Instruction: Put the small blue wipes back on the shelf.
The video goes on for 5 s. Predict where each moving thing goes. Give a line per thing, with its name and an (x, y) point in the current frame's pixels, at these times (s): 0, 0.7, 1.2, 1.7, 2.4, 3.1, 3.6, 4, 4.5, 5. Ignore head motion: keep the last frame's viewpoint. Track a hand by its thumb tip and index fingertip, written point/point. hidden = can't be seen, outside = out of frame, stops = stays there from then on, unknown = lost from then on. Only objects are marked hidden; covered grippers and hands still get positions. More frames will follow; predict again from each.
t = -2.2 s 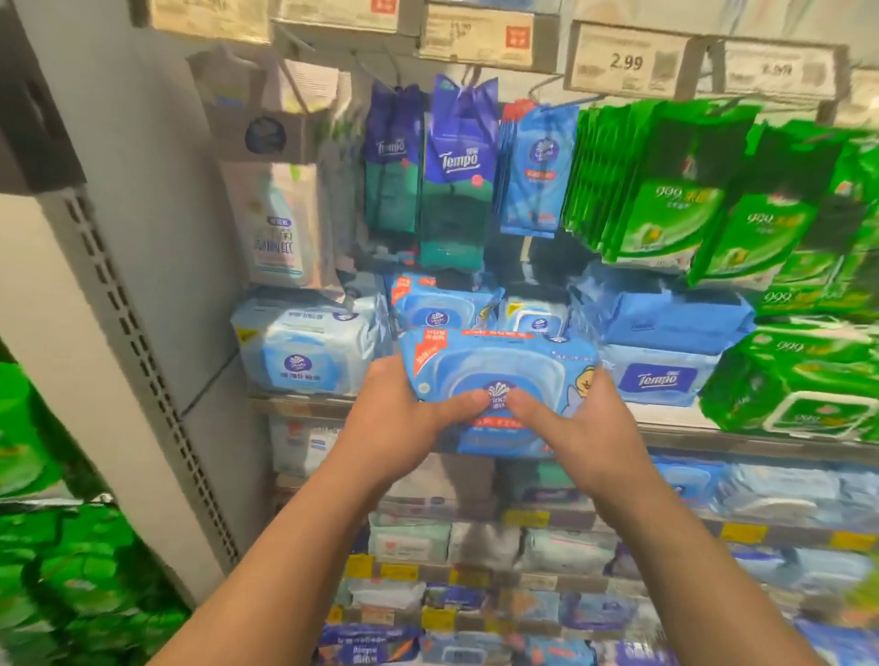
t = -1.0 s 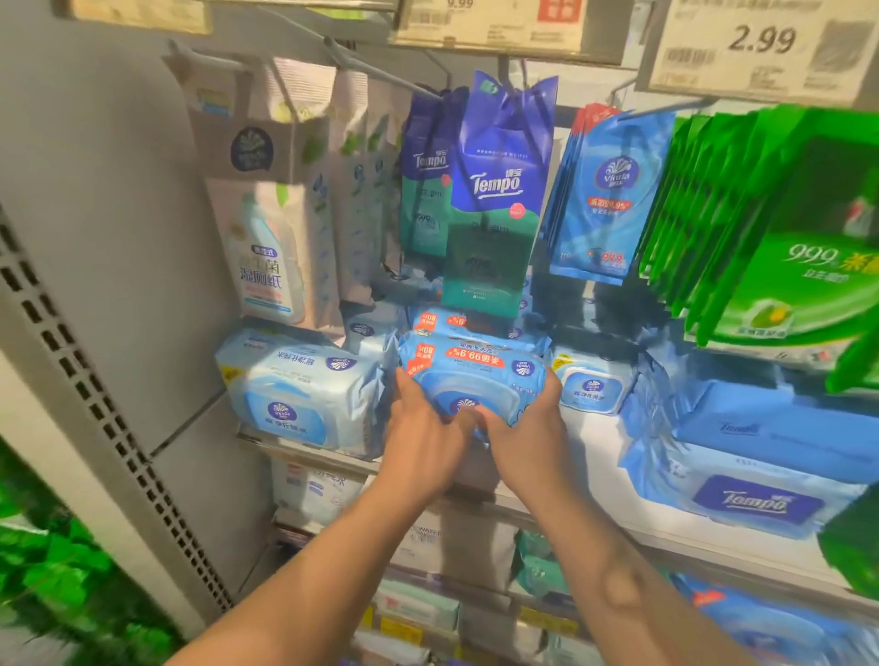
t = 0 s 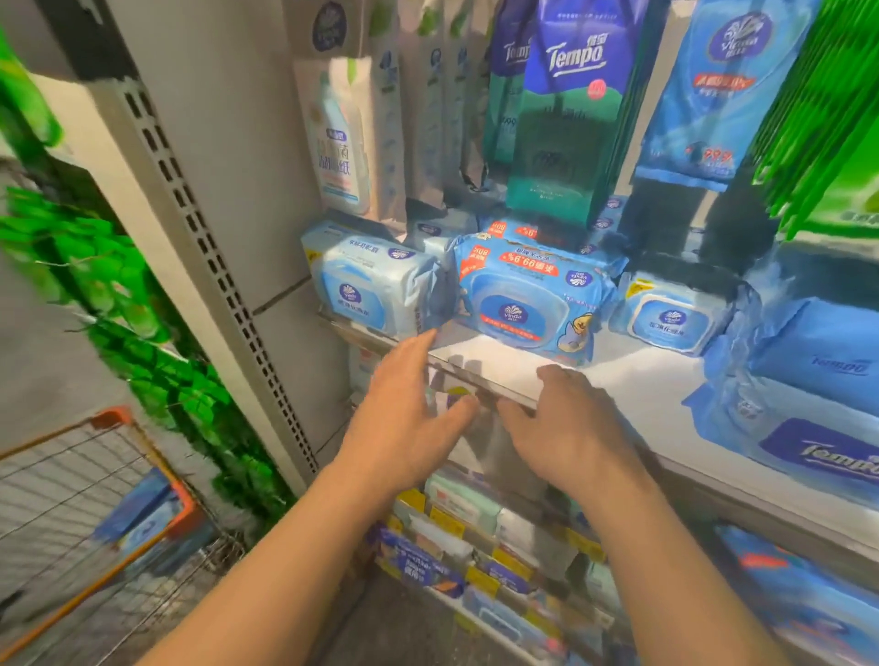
small light blue wipes packs with white lid: (154, 533) (154, 533) (154, 533) (154, 533) (154, 533) (142, 548) outside outside outside outside
left hand: (470, 395)/(461, 331) (1, 544)/outside outside outside (79, 547)/(83, 562) (117, 541)/(143, 572) outside outside outside outside
right hand: (503, 395)/(538, 379) (118, 494)/(191, 418) outside outside/(35, 442) (114, 519)/(148, 506) (128, 542)/(166, 538) outside/(11, 507) outside outside (71, 659)/(169, 618)

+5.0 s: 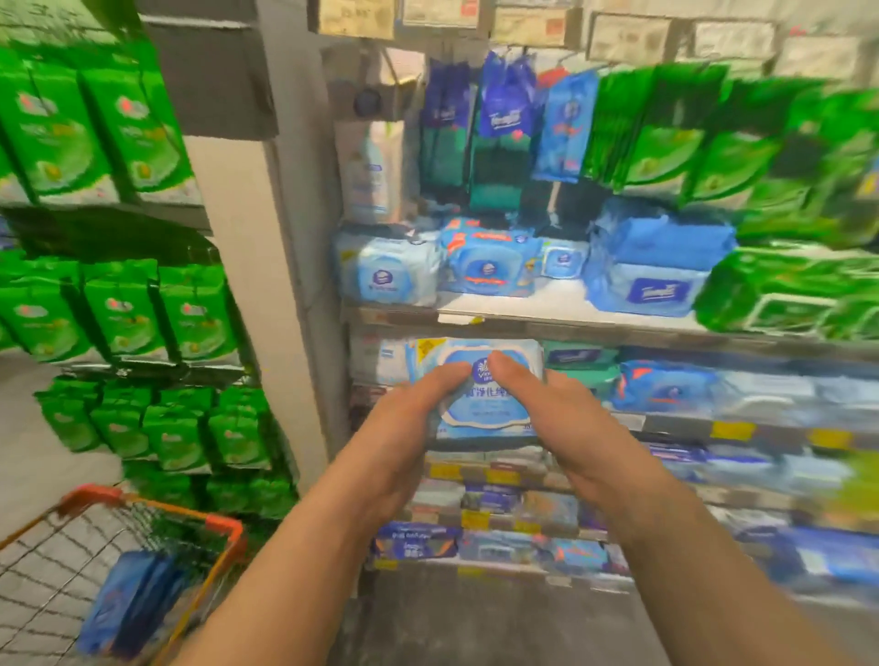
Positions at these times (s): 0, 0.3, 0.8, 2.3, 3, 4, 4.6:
small light blue wipes packs with white lid: (478, 389) (580, 384) (566, 314) (567, 284) stops
left hand: (471, 371)/(493, 377) (588, 364)/(590, 367) (558, 287)/(562, 291) (558, 288)/(552, 266) (554, 279)/(544, 276) (559, 331)/(529, 300) (554, 447)/(503, 390)
right hand: (488, 356)/(474, 378) (608, 353)/(574, 369) (568, 293)/(565, 295) (571, 283)/(583, 258) (571, 282)/(576, 257) (579, 322)/(597, 306) (592, 425)/(603, 394)

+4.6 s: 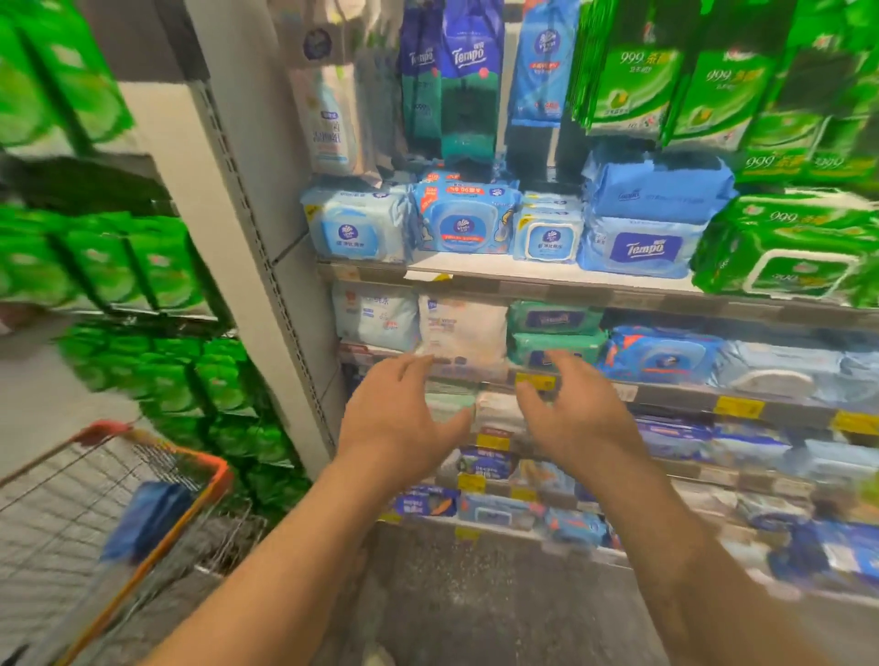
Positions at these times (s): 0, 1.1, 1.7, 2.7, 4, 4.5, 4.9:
blue Vinda wipes sachets: (148, 522) (148, 522) (148, 522) (146, 527) outside (17, 394) (240, 316)
left hand: (468, 400)/(430, 343) outside outside (127, 542)/(143, 538) outside outside/(9, 368) (201, 273)/(250, 281)
right hand: (517, 380)/(543, 352) outside (16, 472)/(37, 457) (144, 531)/(140, 531) outside outside (181, 271)/(194, 284)

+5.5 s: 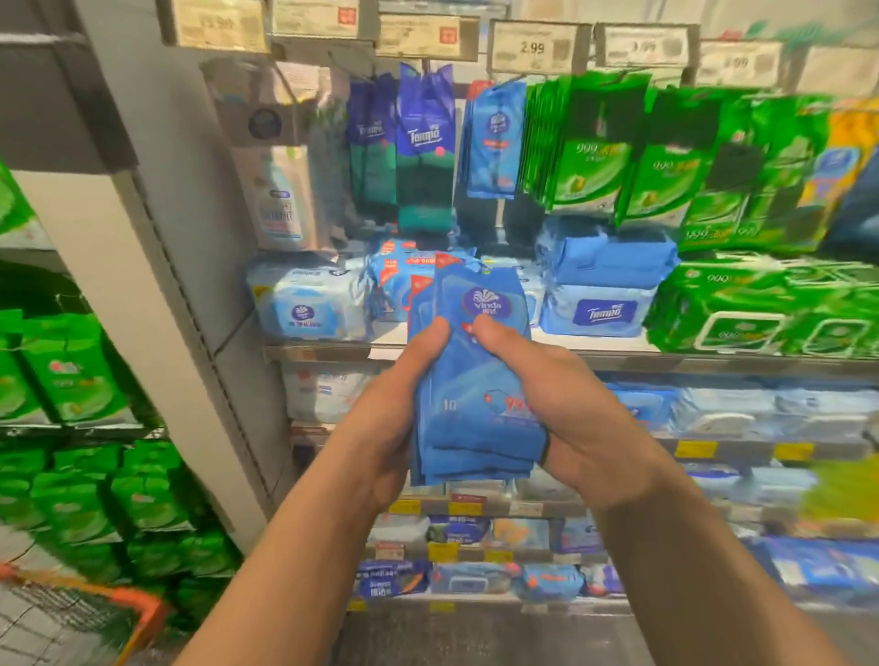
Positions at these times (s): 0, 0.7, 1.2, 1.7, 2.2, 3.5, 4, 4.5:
blue Vinda wipes sachets: (478, 373) (452, 251) (501, 139) (496, 146) (496, 147) (502, 147) (476, 130) (476, 130)
blue Vinda wipes sachet: hidden hidden (399, 203) (384, 198) (384, 198) (388, 203) (384, 210) (450, 195)
left hand: (451, 326)/(494, 338) (431, 228)/(461, 236) (418, 213)/(436, 211) (403, 206)/(422, 200) (405, 209)/(422, 203) (412, 214)/(429, 210) (400, 219)/(427, 219) (423, 215)/(442, 217)
right hand: (473, 322)/(452, 336) (458, 224)/(456, 236) (505, 122)/(509, 117) (501, 135)/(510, 123) (507, 139)/(506, 131) (501, 173)/(497, 195) (471, 193)/(472, 227) (481, 191)/(488, 212)

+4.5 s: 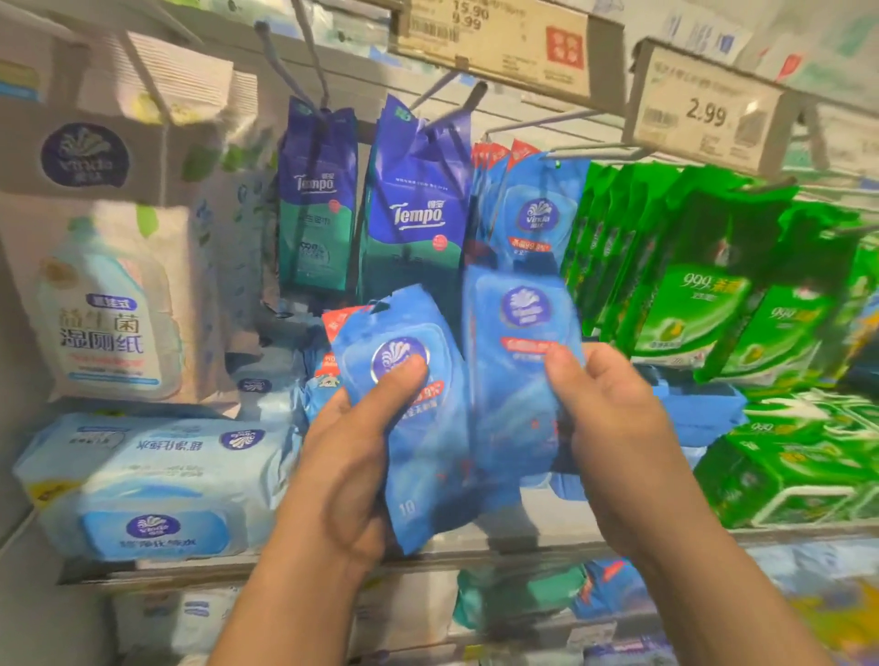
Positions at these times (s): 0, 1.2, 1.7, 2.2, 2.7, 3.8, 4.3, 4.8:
blue Vinda wipes sachet: (519, 371) (530, 243) (530, 229) (530, 229) (530, 229) hidden hidden hidden
blue Vinda wipes sachet: (415, 415) (420, 411) (422, 420) (554, 364) (610, 283) (545, 247) stops
blue Vinda wipes sachet: hidden hidden hidden (432, 413) (430, 405) (425, 412) (576, 345) (609, 285)
left hand: (428, 368)/(446, 355) (438, 379)/(437, 362) (438, 375)/(442, 367) (431, 368)/(452, 357) (426, 361)/(443, 354) (423, 366)/(431, 359) (443, 380)/(441, 354) (452, 384)/(459, 364)
right hand: (546, 341)/(538, 364) (547, 247)/(533, 288) (455, 383)/(462, 403) (584, 350)/(575, 353) (644, 281)/(630, 293) (431, 396)/(457, 409) (595, 345)/(601, 358) (638, 282)/(628, 299)

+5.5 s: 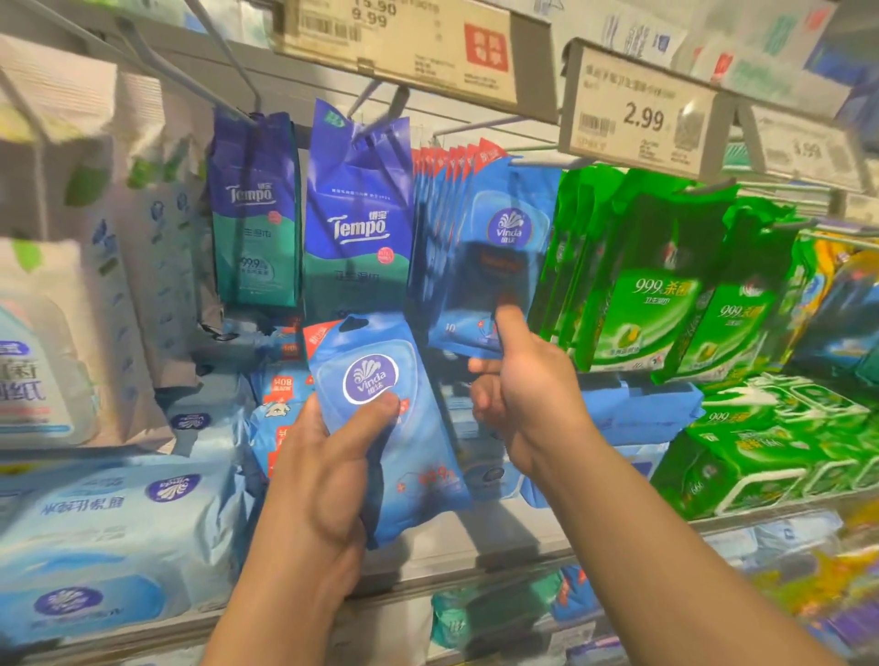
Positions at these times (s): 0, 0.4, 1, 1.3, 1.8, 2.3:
blue Vinda wipes sachet: (389, 426) (397, 415) (436, 411) (493, 378) (554, 324) (565, 290)
left hand: (405, 399)/(397, 368) (408, 396)/(402, 366) (452, 422)/(438, 371) (482, 446)/(486, 438) (523, 412)/(540, 397) (551, 353)/(559, 336)
right hand: (498, 301)/(480, 344) (452, 413)/(454, 461) (475, 441)/(468, 454) (525, 419)/(503, 426) (606, 391)/(556, 385) (602, 345)/(572, 370)

